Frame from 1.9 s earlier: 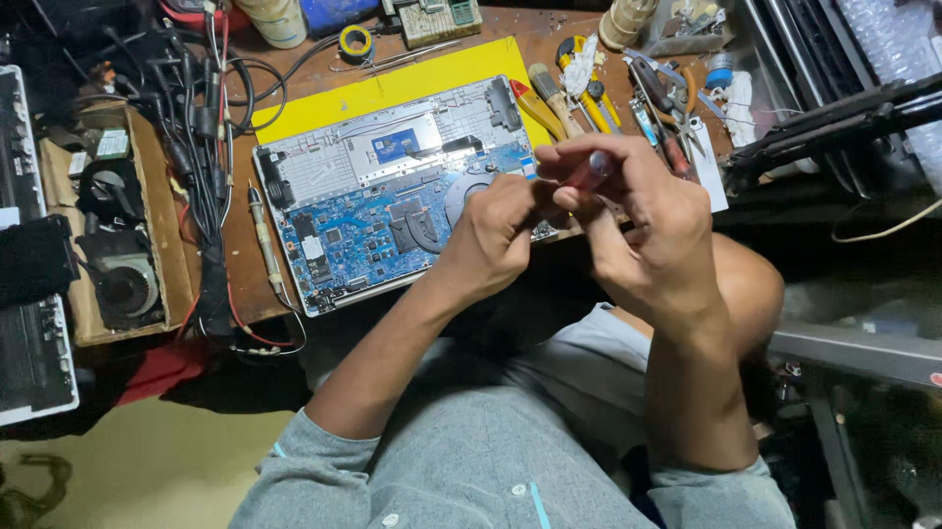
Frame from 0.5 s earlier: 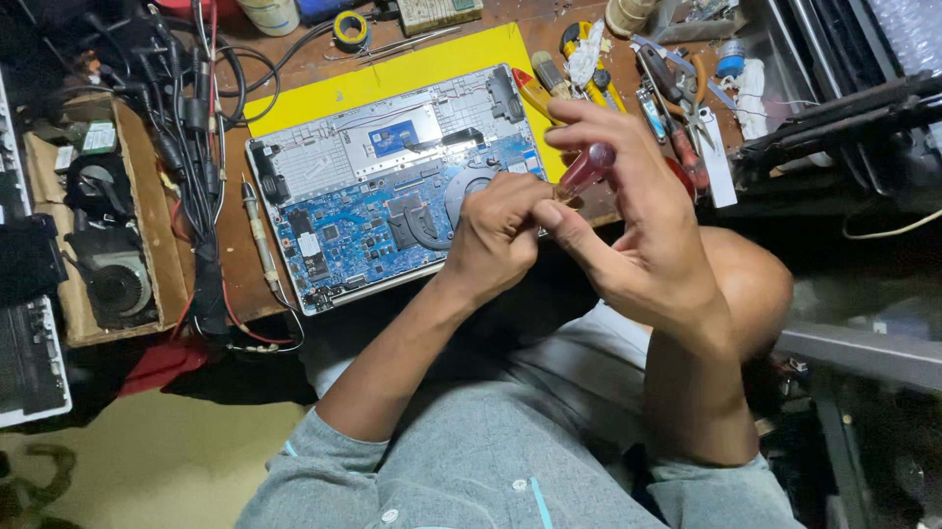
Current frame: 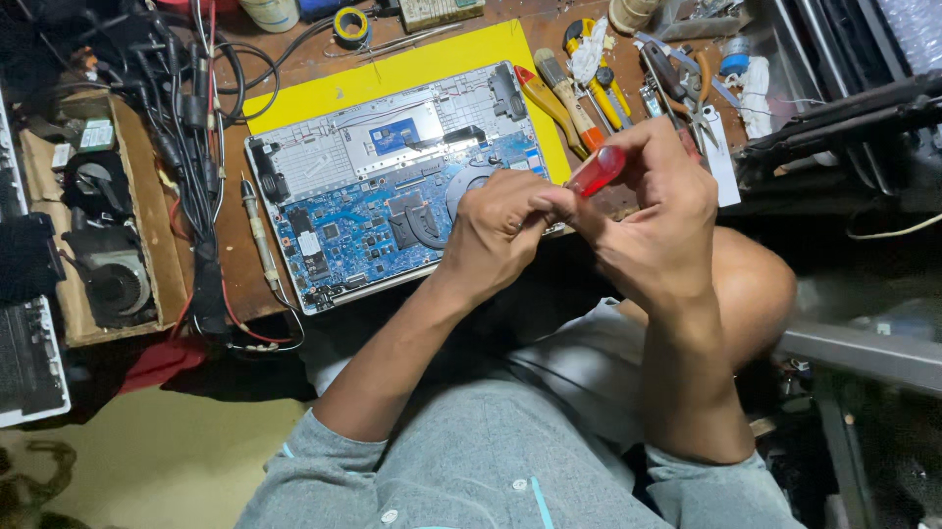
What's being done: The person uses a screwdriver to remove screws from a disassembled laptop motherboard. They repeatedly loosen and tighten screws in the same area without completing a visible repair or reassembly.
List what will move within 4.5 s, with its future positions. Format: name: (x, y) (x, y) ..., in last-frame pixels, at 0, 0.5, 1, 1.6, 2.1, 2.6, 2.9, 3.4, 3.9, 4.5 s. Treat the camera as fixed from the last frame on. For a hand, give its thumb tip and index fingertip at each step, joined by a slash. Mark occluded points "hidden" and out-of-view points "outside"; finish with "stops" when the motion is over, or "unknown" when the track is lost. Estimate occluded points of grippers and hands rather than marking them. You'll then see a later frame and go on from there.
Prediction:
red-handled screwdriver: (586, 179) (581, 162) (660, 158) (648, 164) (636, 170) (655, 175) (669, 179) (671, 181) (677, 176) (603, 190)
left hand: (549, 208)/(569, 216) (524, 230)/(525, 228) (526, 222)/(537, 201) (524, 227)/(532, 204) (526, 225)/(526, 220) (504, 199)/(511, 193) (493, 192)/(501, 190) (497, 193)/(504, 187) (473, 209)/(471, 168) (541, 233)/(549, 200)
right hand: (538, 198)/(600, 169) (548, 164)/(583, 155) (638, 160)/(633, 144) (595, 175)/(591, 171) (590, 176)/(583, 176) (613, 175)/(607, 174) (625, 174)/(620, 172) (628, 174)/(621, 175) (594, 185)/(596, 199) (550, 204)/(570, 205)

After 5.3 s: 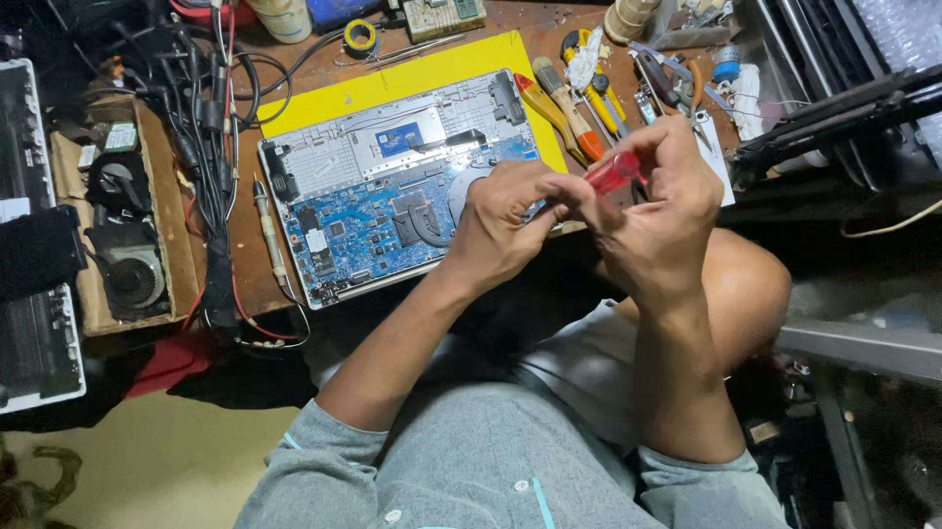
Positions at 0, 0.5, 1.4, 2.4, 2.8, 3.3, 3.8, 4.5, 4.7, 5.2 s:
red-handled screwdriver: (601, 181) (592, 175) (596, 162) (588, 154) (593, 170) (611, 151) (653, 153) (659, 172) (655, 182) (654, 195)
left hand: (569, 209)/(579, 203) (555, 205)/(580, 208) (528, 220)/(586, 197) (532, 213)/(564, 199) (531, 222)/(574, 209) (551, 197)/(570, 203) (537, 210)/(539, 185) (494, 191)/(506, 194) (479, 184)/(489, 188) (464, 185)/(475, 183)
right hand: (548, 170)/(613, 166) (544, 182)/(591, 169) (592, 171)/(594, 140) (577, 162)/(569, 116) (547, 181)/(563, 153) (597, 127)/(592, 133) (617, 156)/(617, 141) (617, 177)/(621, 171) (620, 182)/(627, 179) (615, 194)/(630, 196)

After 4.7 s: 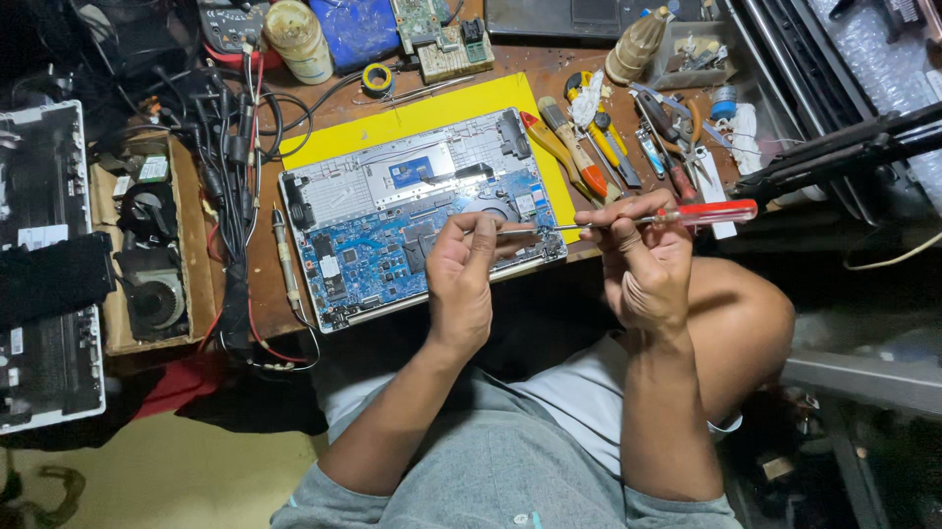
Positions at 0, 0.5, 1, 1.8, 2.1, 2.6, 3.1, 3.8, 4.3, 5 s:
red-handled screwdriver: (656, 217) (656, 230) (655, 238) (655, 209) (615, 216) (634, 193) (607, 196) (610, 214) (606, 228) (598, 207)
left hand: (488, 218)/(497, 221) (473, 219)/(484, 217) (476, 224)/(483, 220) (503, 245)/(509, 228) (553, 254)/(552, 232) (578, 238)/(598, 233) (577, 234)/(602, 210) (587, 248)/(590, 221) (578, 250)/(590, 227) (557, 251)/(587, 230)
right hand: (623, 217)/(629, 214) (617, 228)/(632, 230) (616, 238)/(636, 239) (600, 216)/(602, 227) (574, 228)/(585, 234) (639, 193)/(631, 151) (618, 185)/(596, 150) (661, 155)/(650, 168) (624, 189)/(627, 192) (605, 170)/(629, 183)

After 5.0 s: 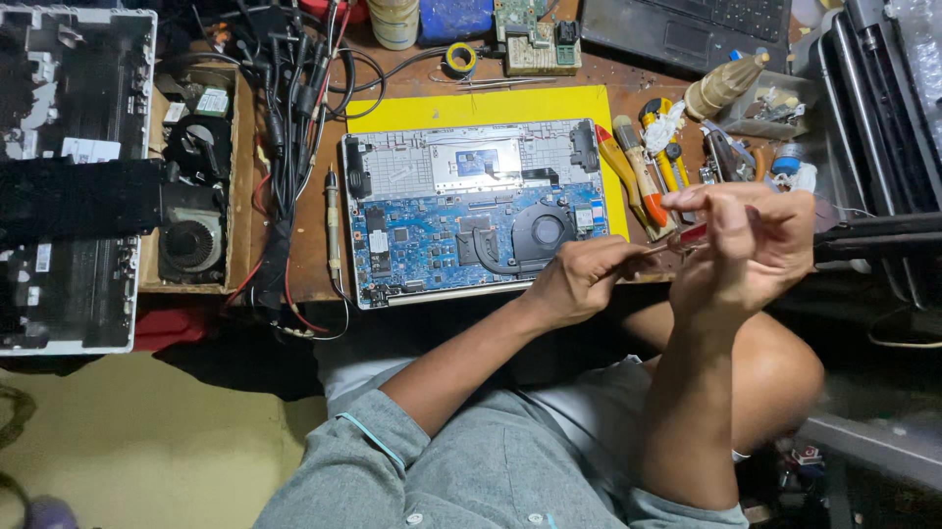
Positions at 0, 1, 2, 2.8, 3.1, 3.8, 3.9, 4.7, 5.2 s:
red-handled screwdriver: (683, 238) (711, 231) (693, 225) (698, 234) (699, 267) (687, 237) (691, 235) (751, 230) (724, 219)
left hand: (613, 270)/(652, 256) (638, 265)/(652, 254) (616, 265)/(651, 254) (611, 267)/(648, 258) (634, 277)/(655, 270) (618, 265)/(653, 257) (608, 270)/(649, 261) (610, 271)/(631, 254) (611, 269)/(607, 247)
right hand: (723, 207)/(740, 224) (735, 194)/(721, 213) (721, 224)/(737, 187) (683, 222)/(717, 217) (665, 211)/(691, 251) (691, 247)/(738, 189) (692, 233)/(715, 201) (800, 212)/(808, 205) (669, 230)/(671, 227)

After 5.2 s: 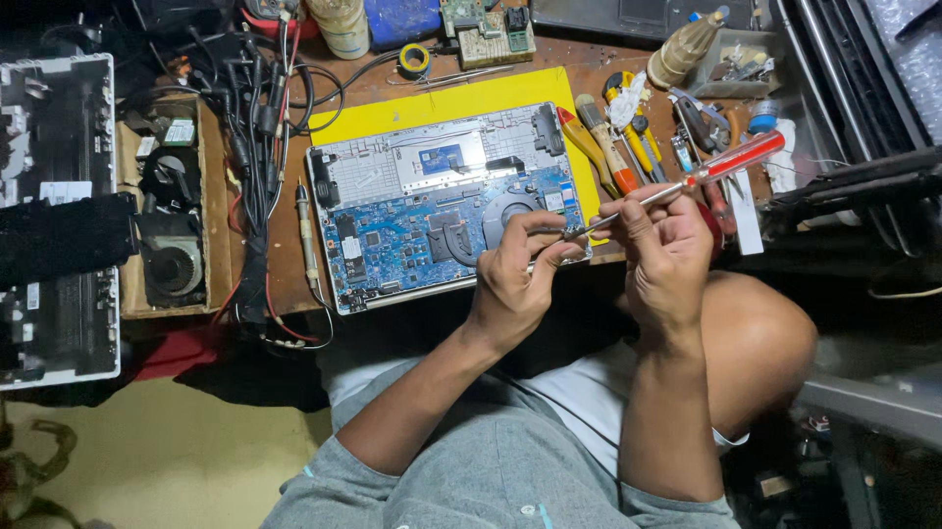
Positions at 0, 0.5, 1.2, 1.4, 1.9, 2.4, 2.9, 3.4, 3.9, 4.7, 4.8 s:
red-handled screwdriver: (686, 182) (697, 196) (681, 215) (664, 221) (599, 206) (487, 175) (416, 194) (458, 196) (425, 194) (358, 243) (356, 245)
left hand: (574, 246)/(566, 224) (572, 255)/(564, 232) (566, 247)/(567, 239) (551, 249)/(557, 242) (500, 235)/(505, 238) (396, 237)/(406, 237) (330, 242)/(348, 244) (299, 248)/(327, 260) (300, 262)/(326, 268) (281, 288)/(299, 267) (284, 290)/(301, 269)
right hand: (632, 200)/(636, 197) (635, 209)/(637, 209) (607, 219)/(616, 226) (590, 227)/(600, 236) (536, 219)/(540, 221) (430, 209)/(428, 204) (368, 224)/(366, 225) (396, 217)/(388, 220) (361, 229)/(363, 228) (339, 276)/(336, 281) (339, 277)/(338, 282)

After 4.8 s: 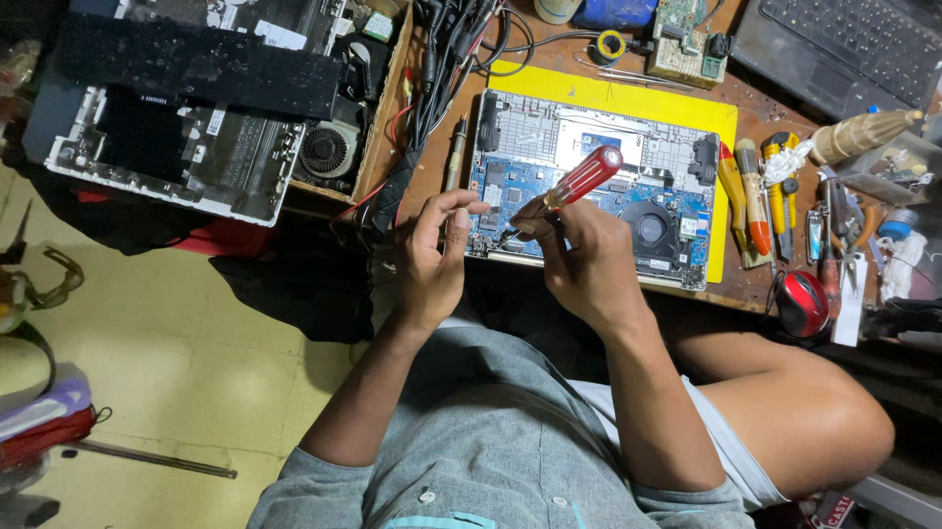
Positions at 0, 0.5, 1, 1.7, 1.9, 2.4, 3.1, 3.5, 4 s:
red-handled screwdriver: (561, 194) (545, 207) (550, 191) (538, 187) (542, 202) (529, 201) (536, 204) (528, 197) (540, 182)
left hand: (463, 210)/(481, 198) (517, 244)/(517, 221) (517, 229)/(532, 243) (523, 232)/(524, 213) (522, 221)/(526, 224) (494, 233)/(514, 233) (504, 228)/(541, 231) (511, 221)/(511, 223) (508, 213)/(522, 228)
right hand: (528, 218)/(526, 222) (514, 230)/(526, 228) (535, 204)/(548, 170) (515, 201)/(539, 182) (496, 216)/(507, 183) (505, 217)/(515, 183) (516, 243)/(505, 168) (503, 212)/(538, 199) (513, 202)/(561, 192)

